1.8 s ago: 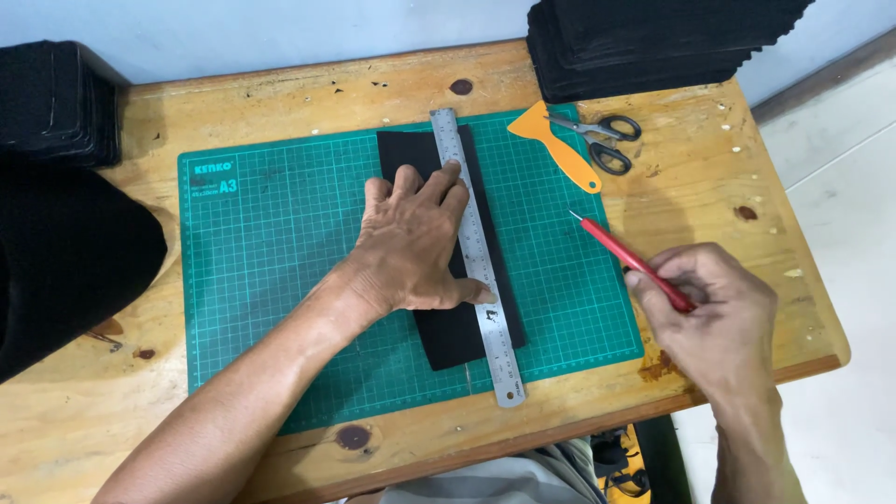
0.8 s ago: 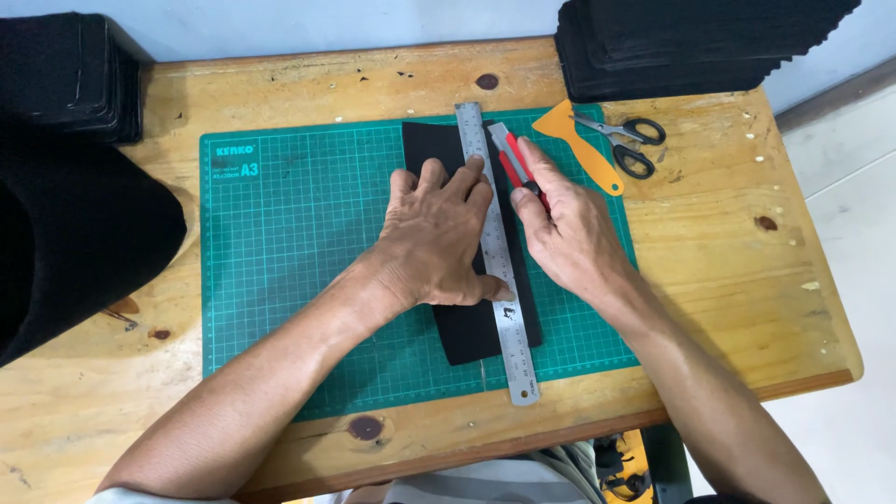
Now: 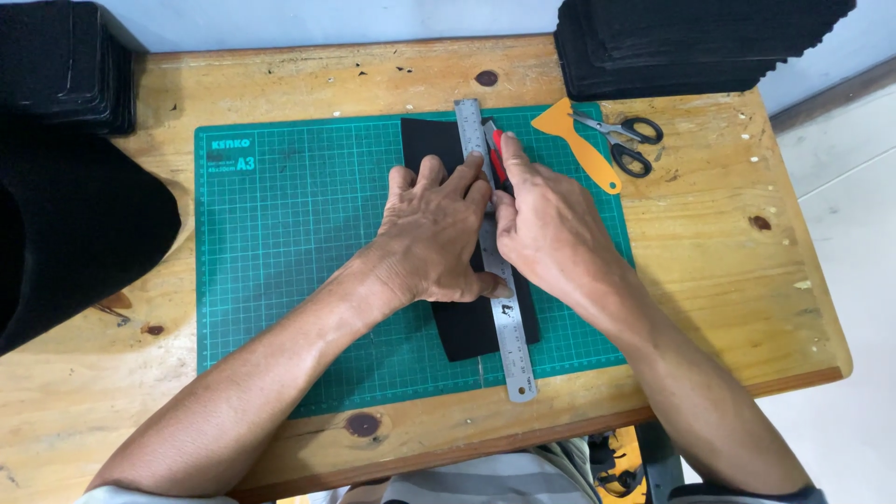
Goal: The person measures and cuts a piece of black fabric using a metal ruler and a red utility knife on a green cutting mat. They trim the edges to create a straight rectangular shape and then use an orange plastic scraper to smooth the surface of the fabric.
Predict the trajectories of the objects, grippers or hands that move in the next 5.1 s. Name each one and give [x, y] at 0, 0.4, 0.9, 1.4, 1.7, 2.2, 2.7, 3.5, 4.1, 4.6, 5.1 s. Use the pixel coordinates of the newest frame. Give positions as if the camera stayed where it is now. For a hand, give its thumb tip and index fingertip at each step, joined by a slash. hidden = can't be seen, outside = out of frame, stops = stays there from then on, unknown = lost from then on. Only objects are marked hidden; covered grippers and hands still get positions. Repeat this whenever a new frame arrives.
red utility knife: [498, 161] [500, 165] [502, 184] [520, 243] [528, 281] [538, 334] [545, 367] [563, 268] [509, 175] stops
right hand: [494, 193]/[501, 132] [506, 203]/[501, 139] [513, 223]/[502, 157] [522, 278]/[513, 205] [531, 320]/[522, 241] [543, 383]/[530, 297] [562, 438]/[543, 344] [556, 304]/[563, 225] [503, 207]/[506, 141] stops

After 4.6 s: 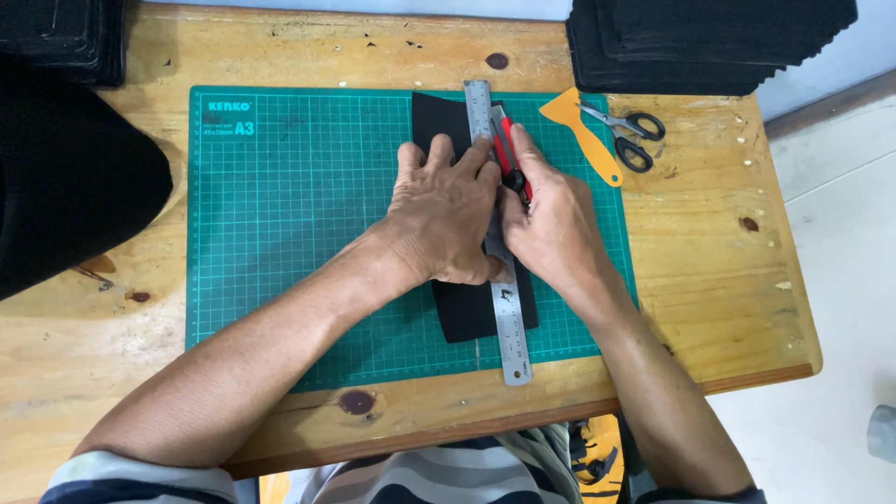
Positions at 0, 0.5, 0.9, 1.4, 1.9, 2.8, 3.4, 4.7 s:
red utility knife: [510, 157] [514, 162] [508, 149] [510, 167] [523, 237] [531, 320] [542, 362] [660, 246]
thin black fabric strip: hidden hidden hidden hidden [513, 215] [513, 215] [513, 215] [530, 199]
right hand: [509, 191]/[511, 125] [509, 194]/[515, 127] [509, 178]/[506, 115] [519, 203]/[507, 136] [527, 268]/[519, 194] [543, 383]/[534, 293] [573, 467]/[547, 366] [513, 219]/[536, 218]

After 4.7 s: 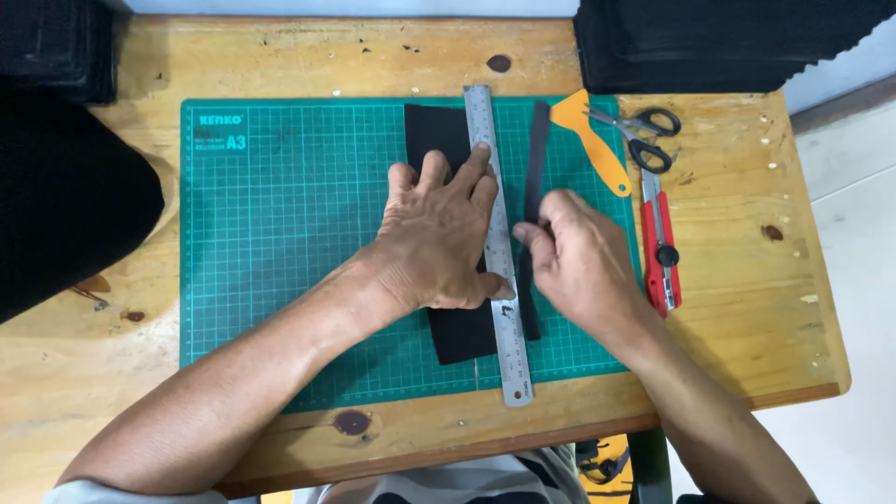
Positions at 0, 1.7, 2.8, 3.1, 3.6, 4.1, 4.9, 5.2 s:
black rectangular fabric piece: [454, 235] [449, 238] [416, 172] [384, 98] outside [426, 242] [420, 248] [420, 248]
orange plastic scraper: [591, 140] [591, 140] [584, 132] [572, 149] [630, 129] [611, 138] [441, 193] [415, 106]
thin black fabric strip: [532, 213] [706, 424] hidden hidden hidden hidden hidden hidden
left hand: [507, 295]/[484, 189] [424, 177]/[397, 98] [368, 103]/[360, 75] [328, 23]/[276, 31] outside [376, 338]/[403, 323] [402, 429]/[417, 334] [393, 437]/[411, 332]
right hand: [515, 231]/[540, 230] [809, 349]/[846, 320] [590, 171]/[599, 149] [588, 184]/[607, 154] [627, 162]/[611, 140] [619, 181]/[601, 114] [450, 223]/[442, 185] [432, 126]/[430, 104]

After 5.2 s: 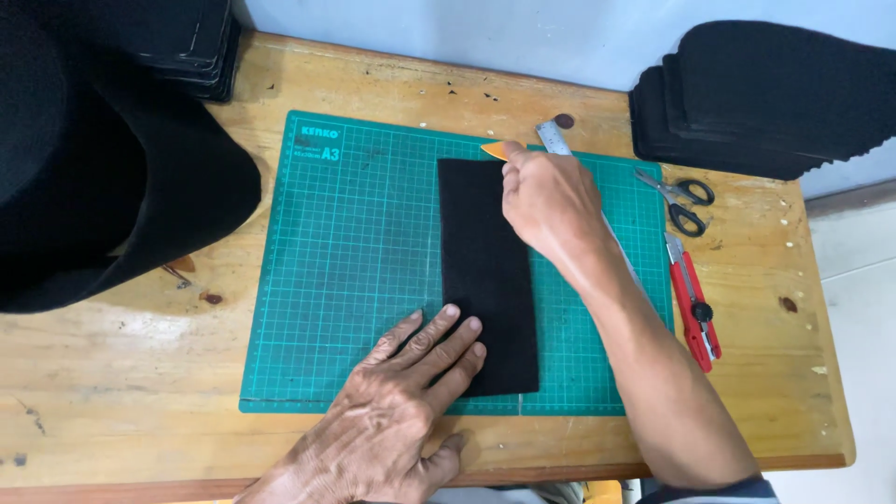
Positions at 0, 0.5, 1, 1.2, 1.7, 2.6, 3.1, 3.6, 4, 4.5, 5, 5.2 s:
black rectangular fabric piece: [487, 276] [487, 276] [487, 276] [487, 276] [487, 276] [487, 276] [484, 276] [446, 220] [448, 270] stops
orange plastic scraper: [498, 151] [499, 286] [470, 156] [476, 237] [449, 163] [436, 150] [570, 260] [579, 303] [578, 298] [481, 274] [476, 317] [458, 249]
left hand: [457, 449]/[486, 351] [446, 450]/[485, 349] [447, 447]/[482, 350] [449, 448]/[480, 350] [450, 446]/[478, 351] [443, 449]/[478, 347] [473, 305]/[489, 240] [424, 279]/[406, 213] [490, 410]/[453, 316] [495, 419]/[473, 345] [490, 436]/[469, 353] [484, 434]/[467, 353]
right hand: [512, 170]/[507, 151] [504, 319]/[498, 275] [490, 171]/[482, 151] [492, 264]/[474, 235] [458, 193]/[453, 163] [450, 171]/[443, 155] [582, 289]/[572, 247] [576, 334]/[578, 288] [574, 329]/[570, 284] [486, 303]/[477, 258] [486, 354]/[474, 299] [466, 281]/[457, 238]

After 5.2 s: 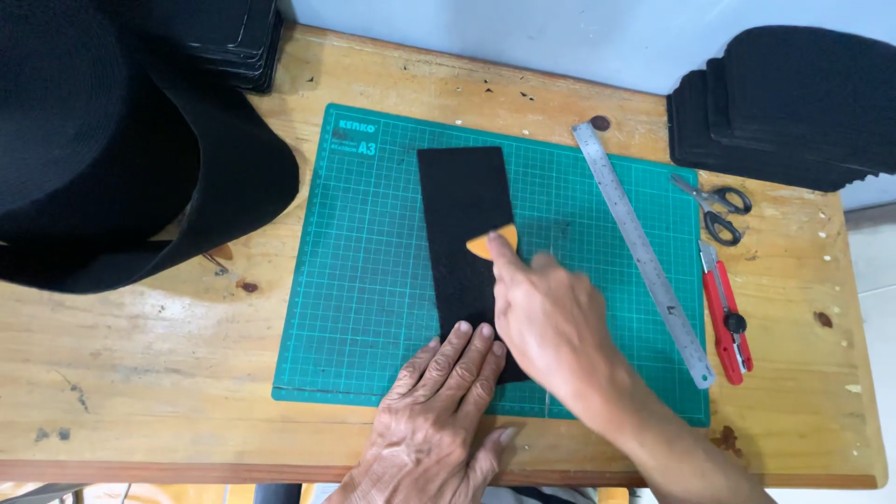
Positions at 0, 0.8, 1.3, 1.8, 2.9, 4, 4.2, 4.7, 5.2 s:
black rectangular fabric piece: [472, 262] [472, 262] [472, 262] [472, 262] [472, 262] [472, 262] [483, 273] [504, 268] [527, 236]
orange plastic scraper: [496, 245] [463, 217] [436, 229] [440, 192] [493, 265] [498, 134] [582, 148] [763, 239] [834, 291]
left hand: [515, 431]/[501, 349] [506, 433]/[499, 347] [499, 437]/[499, 346] [496, 434]/[501, 351] [493, 432]/[500, 349] [516, 428]/[504, 348] [523, 418]/[500, 355] [469, 368]/[488, 343] [607, 230]/[584, 145]
right hand: [499, 277]/[491, 234] [474, 247]/[459, 226] [453, 256]/[442, 222] [452, 212]/[443, 183] [507, 295]/[494, 252] [518, 146]/[509, 142] [584, 152]/[589, 149] [752, 252]/[771, 242] [565, 278]/[576, 273]

